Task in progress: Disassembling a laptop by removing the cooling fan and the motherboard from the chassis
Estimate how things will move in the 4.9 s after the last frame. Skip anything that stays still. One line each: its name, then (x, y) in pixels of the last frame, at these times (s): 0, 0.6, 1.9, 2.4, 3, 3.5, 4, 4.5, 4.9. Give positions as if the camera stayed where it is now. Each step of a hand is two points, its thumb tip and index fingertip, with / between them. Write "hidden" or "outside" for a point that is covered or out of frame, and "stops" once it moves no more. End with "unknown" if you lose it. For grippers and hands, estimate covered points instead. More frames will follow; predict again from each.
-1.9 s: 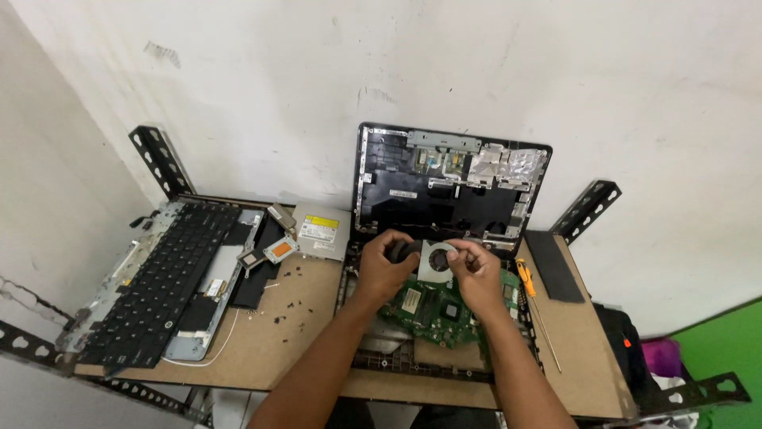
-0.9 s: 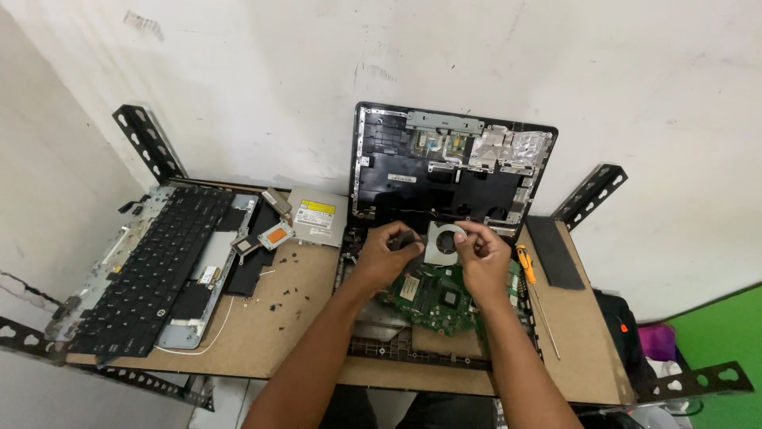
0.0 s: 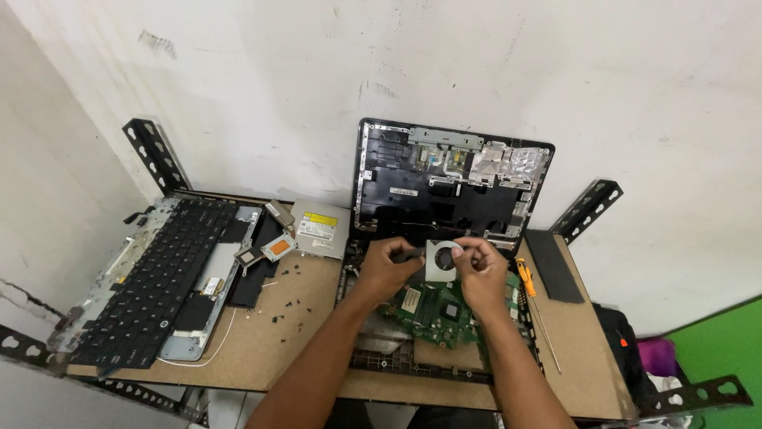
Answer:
silver cooling fan: (443, 259) (438, 264) (444, 256) (438, 259) (459, 246) (454, 251) (445, 255) (436, 258) (426, 257)
small black cleaning cloth: (406, 255) (405, 246) (412, 252) (409, 243) (400, 240) (397, 236) (371, 243) (347, 257) (347, 257)
left hand: (420, 258)/(420, 259) (412, 250)/(415, 248) (420, 258)/(413, 256) (414, 247)/(410, 246) (408, 246)/(405, 245) (392, 232)/(385, 228) (349, 209)/(352, 219) (324, 214)/(326, 243) (429, 263)/(420, 253)
right hand: (454, 248)/(456, 241) (449, 252)/(448, 245) (456, 247)/(456, 240) (453, 249)/(453, 242) (477, 240)/(477, 235) (470, 241)/(469, 236) (462, 244)/(459, 240) (449, 248)/(452, 241) (438, 257)/(443, 238)

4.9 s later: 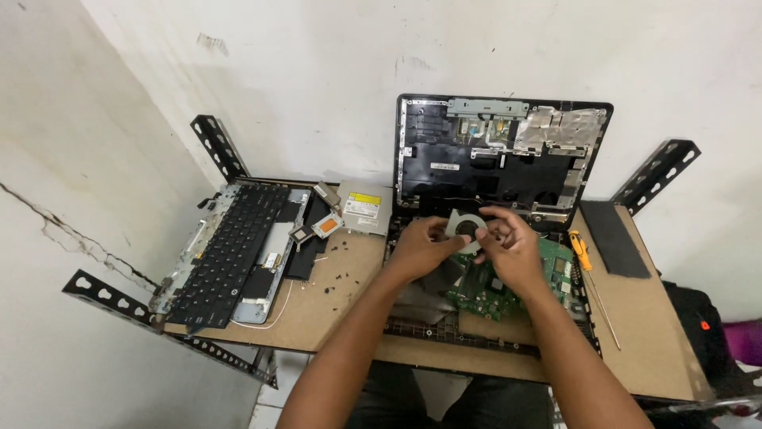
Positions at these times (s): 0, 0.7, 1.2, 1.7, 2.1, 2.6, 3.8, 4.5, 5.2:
silver cooling fan: (466, 230) (365, 201) stops
small black cleaning cloth: (380, 225) (380, 225) (380, 225) (411, 207) (436, 193) (507, 225) (511, 234) (552, 225) (589, 222)
green motherboard: (498, 282) (498, 282) (498, 282) (498, 282) (498, 282) (498, 282) (498, 282) (497, 279) (483, 266)
left hand: (469, 236)/(460, 227) (360, 200)/(352, 197) (366, 200)/(359, 199) (370, 200)/(358, 194) (424, 173)/(409, 183) (496, 208)/(483, 202) (444, 310)/(480, 259) (449, 298)/(479, 251) (424, 295)/(431, 257)
right hand: (479, 230)/(484, 211) (485, 229)/(485, 215) (485, 231)/(484, 217) (485, 231)/(484, 216) (477, 232)/(478, 218) (460, 241)/(475, 209) (506, 240)/(491, 232) (542, 230)/(527, 220) (576, 228)/(569, 213)

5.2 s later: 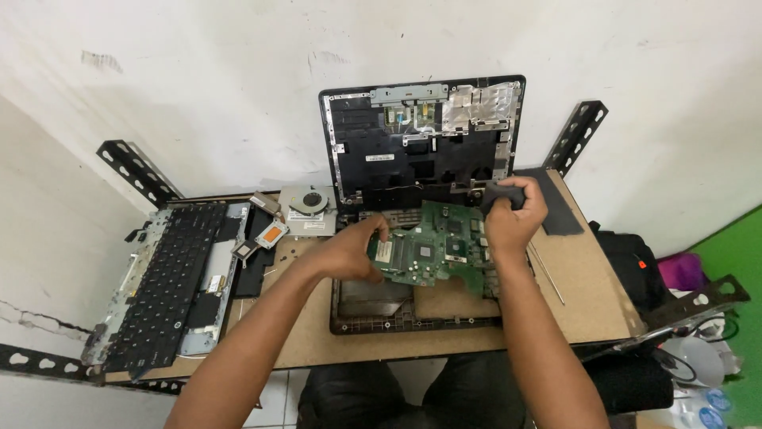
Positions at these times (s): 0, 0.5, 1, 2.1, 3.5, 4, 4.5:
small black cleaning cloth: (501, 198) (513, 196) (492, 207) (481, 206) (483, 202) (488, 205) (468, 213)
green motherboard: (433, 250) (419, 237) (417, 220) (426, 258) (426, 258) (433, 255) (431, 263)
left hand: (377, 290)/(379, 252) (367, 265)/(367, 230) (360, 234)/(359, 208) (377, 302)/(385, 266) (390, 264)/(397, 240) (427, 244)/(431, 226) (452, 218)/(442, 196)
right hand: (509, 200)/(500, 188) (514, 194)/(513, 182) (487, 195)/(472, 181) (490, 184)/(489, 177) (473, 215)/(490, 173) (486, 201)/(481, 190) (459, 217)/(459, 208)

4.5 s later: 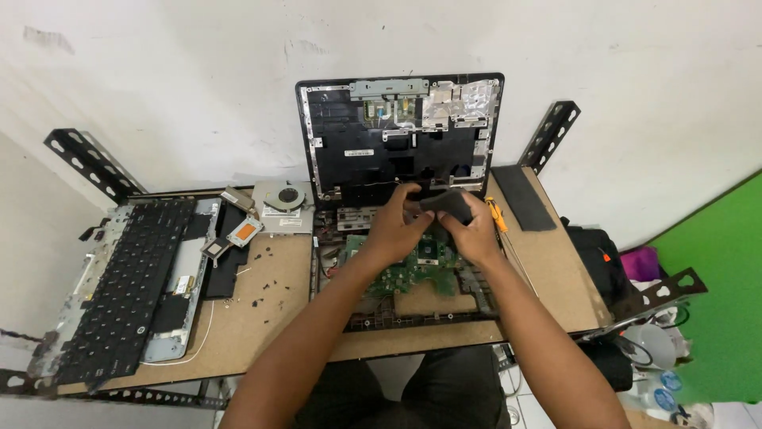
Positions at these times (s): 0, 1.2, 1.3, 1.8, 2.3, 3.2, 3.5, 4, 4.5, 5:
small black cleaning cloth: (445, 207) (430, 199) (429, 198) (426, 209) (430, 225) (433, 218) (439, 230) (437, 242) (436, 245) (441, 238)
left hand: (429, 212)/(420, 191) (421, 204)/(418, 206) (416, 203)/(417, 208) (418, 212)/(422, 205) (416, 220)/(424, 209) (407, 216)/(405, 211) (395, 219)/(398, 216) (395, 222)/(395, 221) (396, 226)/(395, 223) (402, 228)/(399, 224)
right hand: (437, 211)/(436, 203) (435, 207)/(437, 200) (434, 209)/(435, 201) (427, 220)/(435, 191) (438, 234)/(434, 222) (428, 224)/(429, 210) (437, 233)/(421, 223) (433, 247)/(420, 239) (429, 252)/(421, 248) (432, 240)/(425, 234)

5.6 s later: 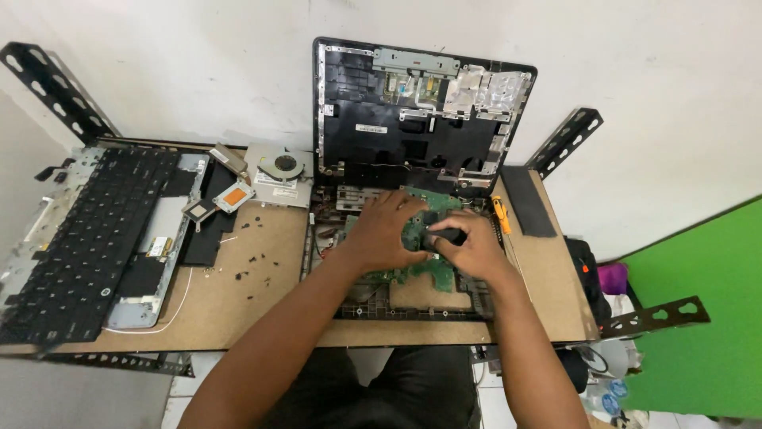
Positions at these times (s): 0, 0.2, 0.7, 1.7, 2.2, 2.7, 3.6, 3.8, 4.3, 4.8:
small black cleaning cloth: (444, 237) (446, 234) (447, 238) (450, 231) (452, 233) (455, 234) (449, 234) (445, 228) (428, 236) (443, 236)
left hand: (427, 252)/(428, 206) (423, 251)/(425, 205) (422, 252)/(424, 207) (423, 252)/(425, 210) (424, 251)/(424, 209) (424, 252)/(424, 211) (392, 215)/(400, 204) (391, 209)/(399, 200) (389, 203)/(396, 202) (378, 198)/(389, 203)
right hand: (432, 239)/(427, 232) (441, 235)/(432, 228) (436, 245)/(426, 236) (441, 231)/(432, 222) (443, 242)/(434, 230) (445, 246)/(437, 240) (437, 248)/(433, 233) (435, 236)/(437, 217) (417, 236)/(406, 224) (434, 248)/(430, 232)

